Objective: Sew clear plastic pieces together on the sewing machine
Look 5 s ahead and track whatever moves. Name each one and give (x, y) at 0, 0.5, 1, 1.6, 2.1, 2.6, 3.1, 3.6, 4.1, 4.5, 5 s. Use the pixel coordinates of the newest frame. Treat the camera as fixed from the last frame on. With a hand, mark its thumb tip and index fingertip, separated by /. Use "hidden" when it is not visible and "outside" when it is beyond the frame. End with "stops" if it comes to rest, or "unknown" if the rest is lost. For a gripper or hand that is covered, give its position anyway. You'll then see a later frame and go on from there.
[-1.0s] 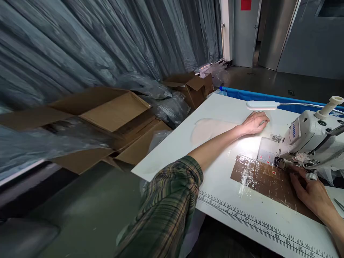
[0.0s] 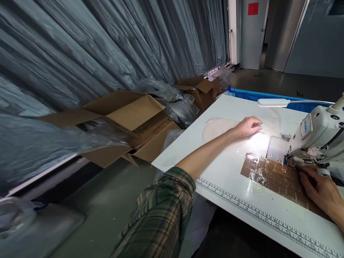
clear plastic piece: hidden (233, 135) (235, 141) (284, 186) (282, 174) (269, 169) (270, 174) (267, 173) stops
left hand: (258, 128)/(261, 126) (238, 136)/(233, 138) (240, 137)/(237, 142) (273, 183)/(290, 178) (270, 169)/(271, 162) (273, 180)/(269, 161) (268, 167)/(264, 151) (263, 166)/(263, 152) stops
right hand: (301, 173)/(294, 166) (300, 174)/(297, 171) (299, 173)/(293, 170) (300, 197)/(281, 190) (299, 174)/(302, 176) (273, 169)/(269, 163) (287, 176)/(278, 167) (287, 177)/(278, 168) (288, 176)/(278, 166) (293, 176)/(282, 169) (288, 180)/(277, 175)

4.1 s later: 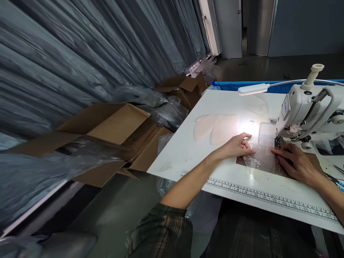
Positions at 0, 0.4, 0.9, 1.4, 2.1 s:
left hand: (258, 155)/(253, 137) (258, 153)/(252, 138) (256, 154)/(253, 138) (257, 154)/(253, 137) (274, 154)/(271, 156)
right hand: (278, 156)/(269, 149) (283, 155)/(273, 151) (279, 159)/(269, 158) (282, 164)/(270, 162) (279, 165)/(269, 162)

